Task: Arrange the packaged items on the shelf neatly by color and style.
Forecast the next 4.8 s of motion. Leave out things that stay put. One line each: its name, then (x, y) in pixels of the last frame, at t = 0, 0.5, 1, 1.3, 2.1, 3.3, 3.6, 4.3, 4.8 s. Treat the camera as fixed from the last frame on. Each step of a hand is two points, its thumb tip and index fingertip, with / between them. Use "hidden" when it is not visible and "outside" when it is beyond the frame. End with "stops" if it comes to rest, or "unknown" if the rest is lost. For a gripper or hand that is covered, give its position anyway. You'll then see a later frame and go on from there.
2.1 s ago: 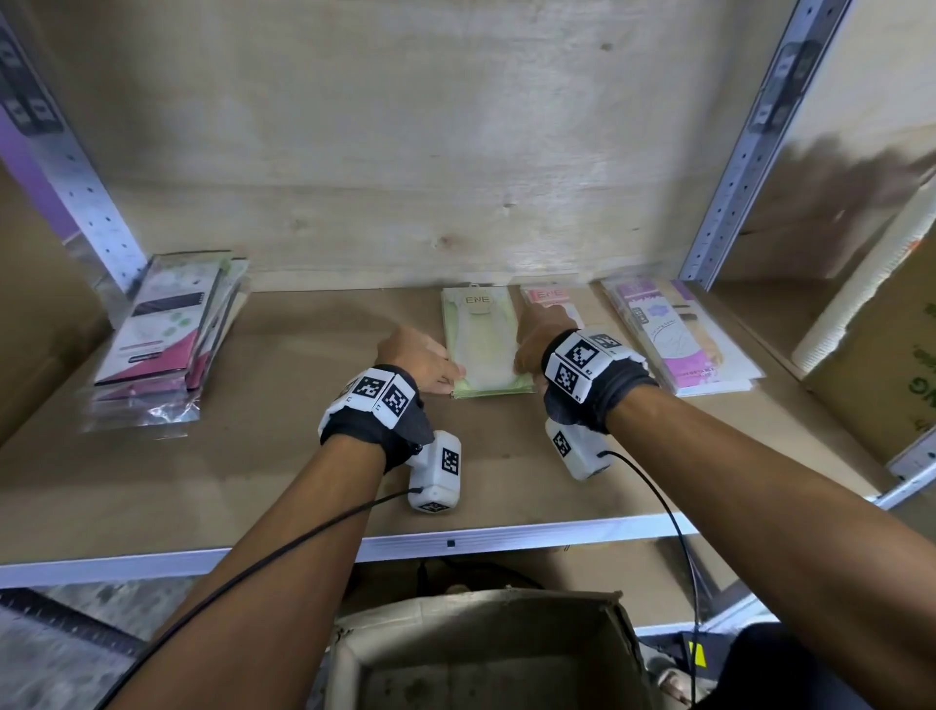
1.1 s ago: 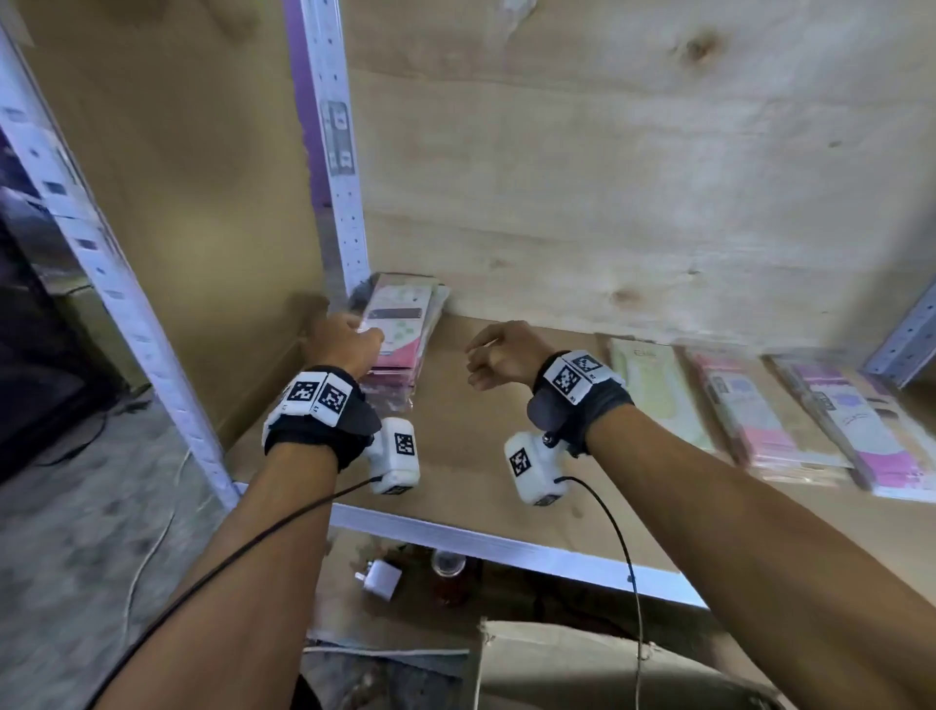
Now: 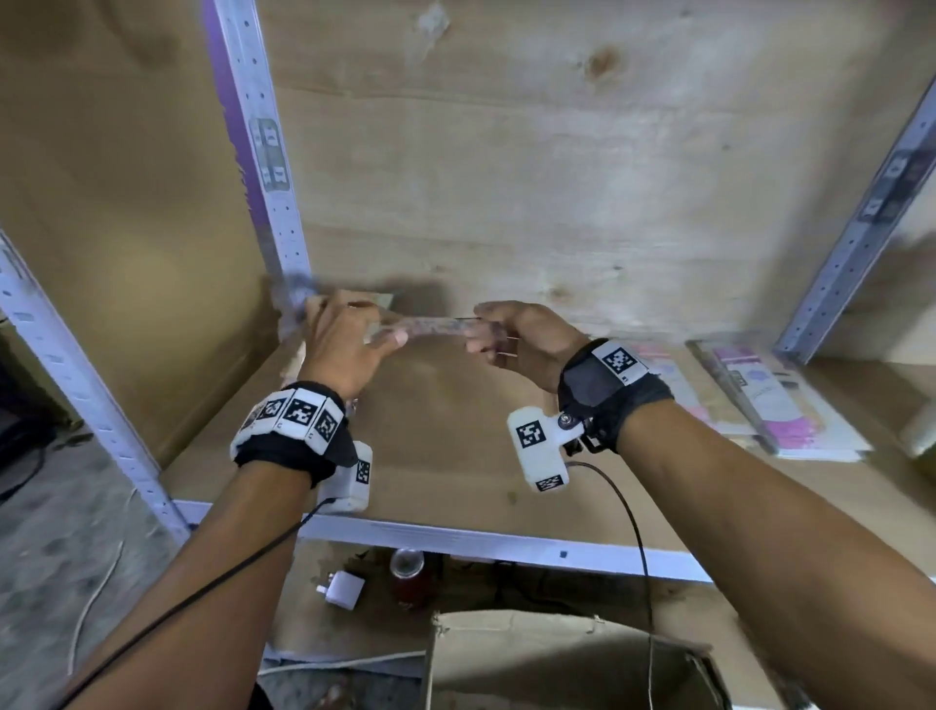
pink packet of black stockings: (431, 326) (532, 365) (547, 420) (583, 420) (570, 415) (494, 375) (494, 377) (498, 377) (503, 363)
left hand: (405, 335)/(401, 321) (511, 343)/(515, 349) (496, 340)/(492, 347) (498, 352)/(499, 375) (479, 323)/(495, 367) (470, 401)/(460, 390) (473, 406)/(470, 396) (482, 404)/(477, 396) (411, 331)/(410, 320)
right hand: (482, 308)/(478, 312) (558, 393)/(552, 394) (594, 419)/(586, 413) (643, 407)/(632, 398) (655, 415)/(633, 409) (513, 399)/(536, 403) (513, 408)/(532, 400) (510, 401)/(533, 395) (487, 364)/(494, 356)

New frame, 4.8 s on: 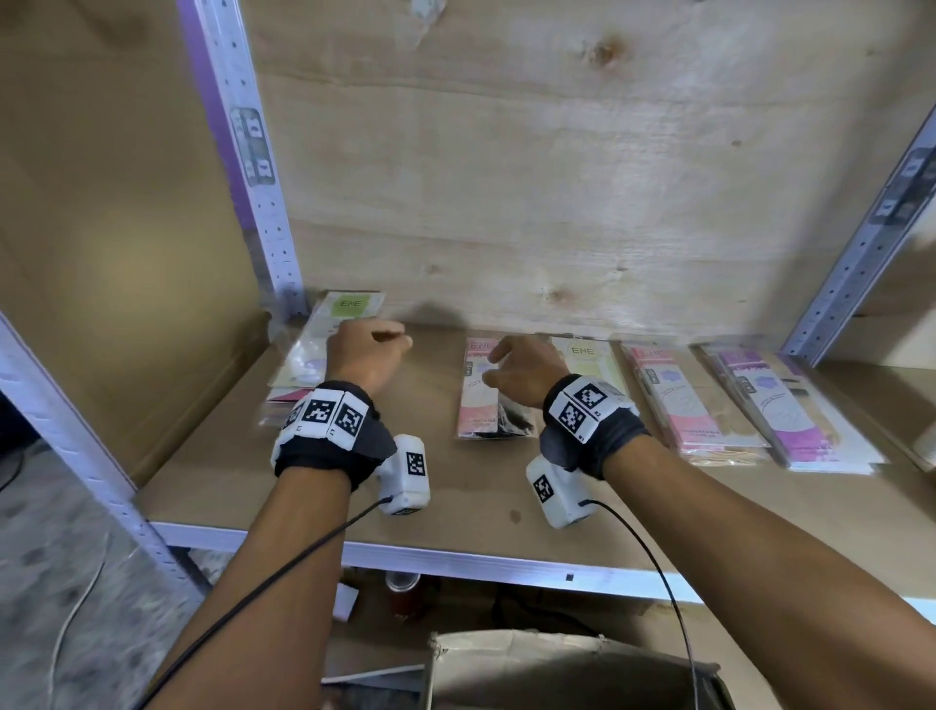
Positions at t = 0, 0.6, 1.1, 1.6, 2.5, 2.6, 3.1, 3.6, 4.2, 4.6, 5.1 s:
green packet of grey foot socks: (322, 334) (334, 339) (342, 351) (409, 334) (518, 426) (526, 428) (593, 379) (602, 359) (600, 385) stops
left hand: (404, 338)/(403, 325) (301, 379)/(299, 377) (290, 377)/(306, 386) (406, 297)/(398, 317) (467, 339)/(459, 342) (474, 342)/(473, 350) (572, 388)/(560, 384) (580, 378)/(564, 361) (578, 399)/(559, 386) (575, 406)/(559, 392) (534, 369)/(523, 366)
right hand: (484, 372)/(492, 363) (359, 358)/(361, 346) (370, 385)/(371, 386) (472, 385)/(465, 370) (567, 445)/(558, 437) (577, 443)/(568, 435) (619, 402)/(625, 398) (635, 403)/(646, 373) (636, 416)/(640, 402) (631, 420)/(639, 405) (605, 404)/(606, 390)

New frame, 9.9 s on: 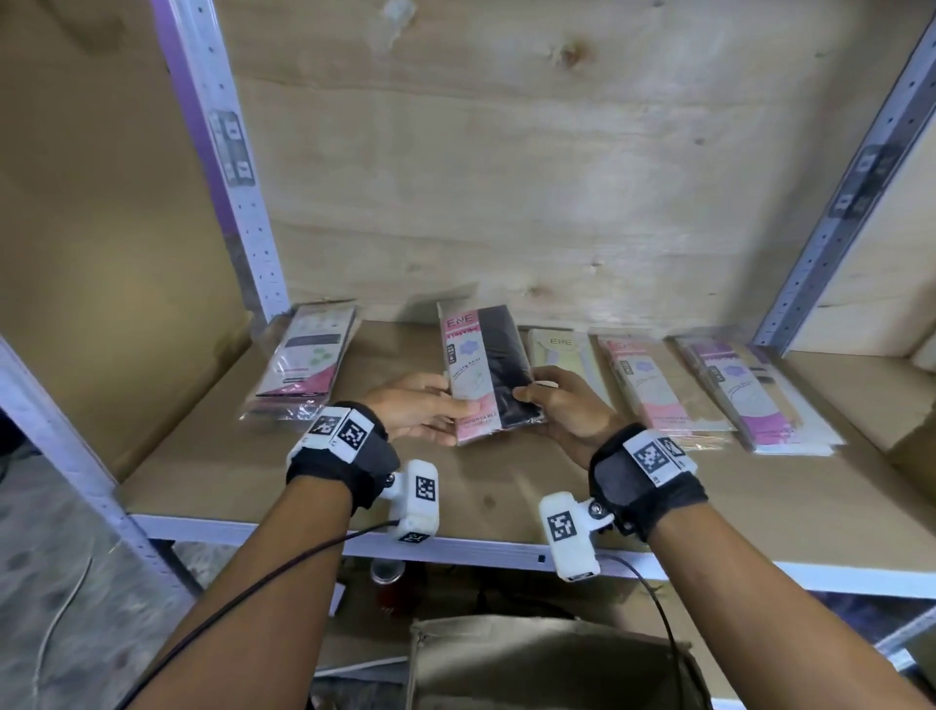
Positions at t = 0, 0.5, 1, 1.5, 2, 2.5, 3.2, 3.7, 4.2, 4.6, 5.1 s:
pink packet of black stockings: (490, 370) (473, 354) (473, 371) (473, 359) stops
pink packet of black stockings: (307, 350) (307, 350) (307, 350) (307, 350) (307, 350) (307, 352) (397, 348) (467, 395) (498, 422) (499, 418) (517, 413)
left hand: (480, 409)/(477, 400) (446, 395)/(439, 381) (456, 406)/(445, 401) (436, 375)/(422, 379) (279, 369)/(281, 369) (262, 392)/(276, 383) (379, 328)/(373, 340) (424, 342)/(420, 342) (409, 334)/(410, 361) (430, 370)/(431, 366) (389, 329)/(412, 362)
right hand: (515, 394)/(516, 380) (491, 379)/(509, 379) (491, 401)/(510, 392) (496, 389)/(502, 380) (360, 364)/(357, 362) (334, 388)/(347, 370) (474, 290)/(458, 313) (501, 409)/(486, 401) (541, 418)/(542, 416) (549, 414)/(548, 413) (563, 409)/(560, 409)

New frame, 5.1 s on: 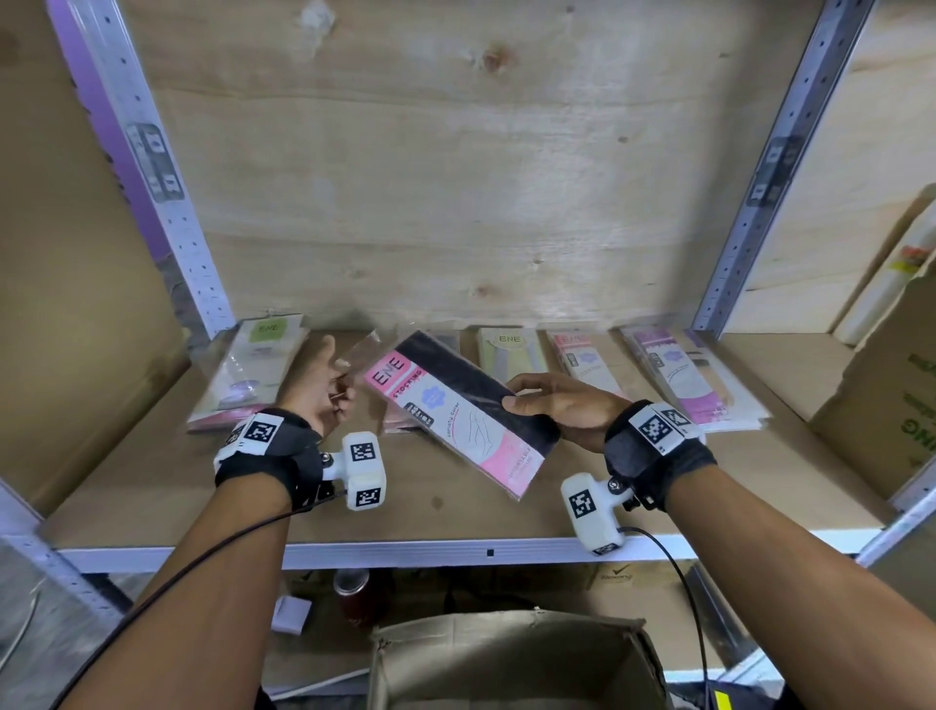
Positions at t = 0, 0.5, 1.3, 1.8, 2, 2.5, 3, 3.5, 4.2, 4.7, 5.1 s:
pink packet of black stockings: (459, 411) (461, 382) (426, 363) (424, 372) (422, 373) (422, 362) stops
green packet of grey foot socks: (253, 366) (253, 366) (253, 366) (253, 366) (253, 366) (253, 366) (253, 366) (254, 378) (346, 353) (461, 399) (493, 408)
left hand: (331, 338)/(358, 369) (437, 421)/(436, 420) (400, 396)/(392, 391) (395, 410)/(386, 400) (395, 412)/(388, 402) (291, 354)/(294, 352) (194, 405)/(206, 411) (203, 409)/(212, 420) (323, 343)/(327, 336) (387, 325)/(400, 340) (420, 332)/(418, 348)
right hand: (505, 404)/(502, 405) (486, 401)/(485, 390) (447, 382)/(470, 372) (444, 396)/(459, 392) (446, 399)/(460, 394) (415, 354)/(419, 342) (274, 392)/(277, 389) (279, 396)/(279, 392) (408, 355)/(406, 347) (517, 400)/(507, 385) (551, 404)/(543, 394)

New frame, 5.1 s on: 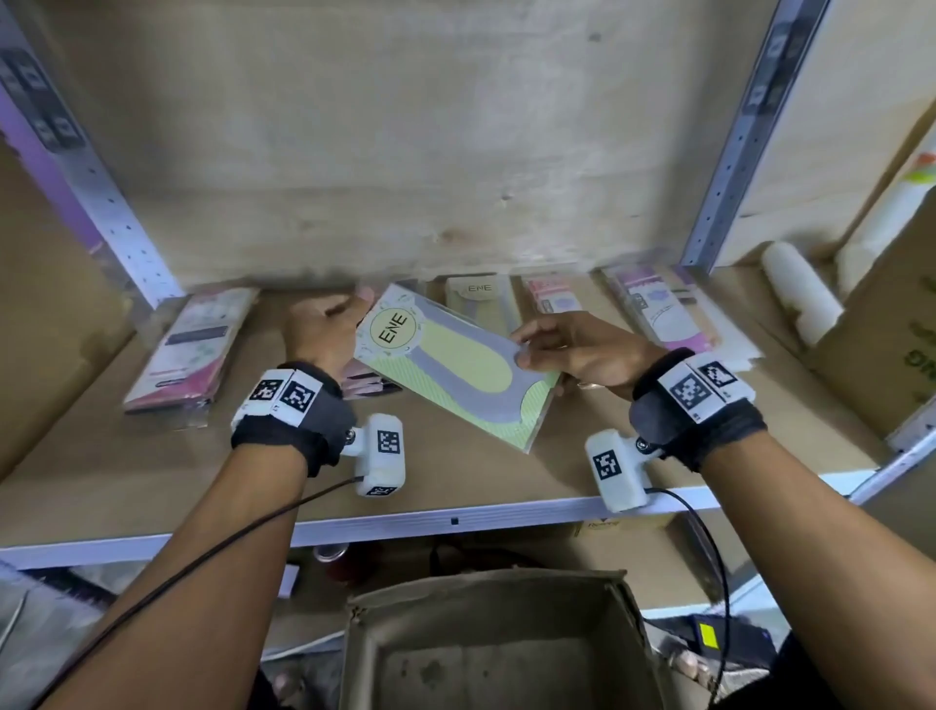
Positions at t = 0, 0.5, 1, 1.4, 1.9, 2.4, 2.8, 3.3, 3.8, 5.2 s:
green packet of grey foot socks: (458, 366) (482, 313) (493, 301) (490, 313) (489, 324) stops
pink packet of beige stockings: (193, 347) (193, 347) (193, 347) (193, 347) (193, 347) (193, 347) (193, 347) (193, 347) (200, 353) (451, 369)
left hand: (368, 286)/(370, 305) (390, 276)/(418, 312) (468, 345)/(458, 335) (455, 339)/(458, 336) (454, 346)/(446, 338) (458, 321)/(445, 318) (328, 300)/(332, 305) (149, 379)/(146, 376) (138, 399)/(149, 401) (406, 306)/(406, 305)
right hand: (516, 359)/(509, 348) (535, 333)/(533, 323) (533, 342)/(536, 324) (523, 345)/(533, 329) (521, 355)/(536, 335) (521, 321)/(527, 310) (506, 330)/(500, 327) (297, 356)/(293, 353) (215, 390)/(214, 380) (511, 386)/(513, 389)

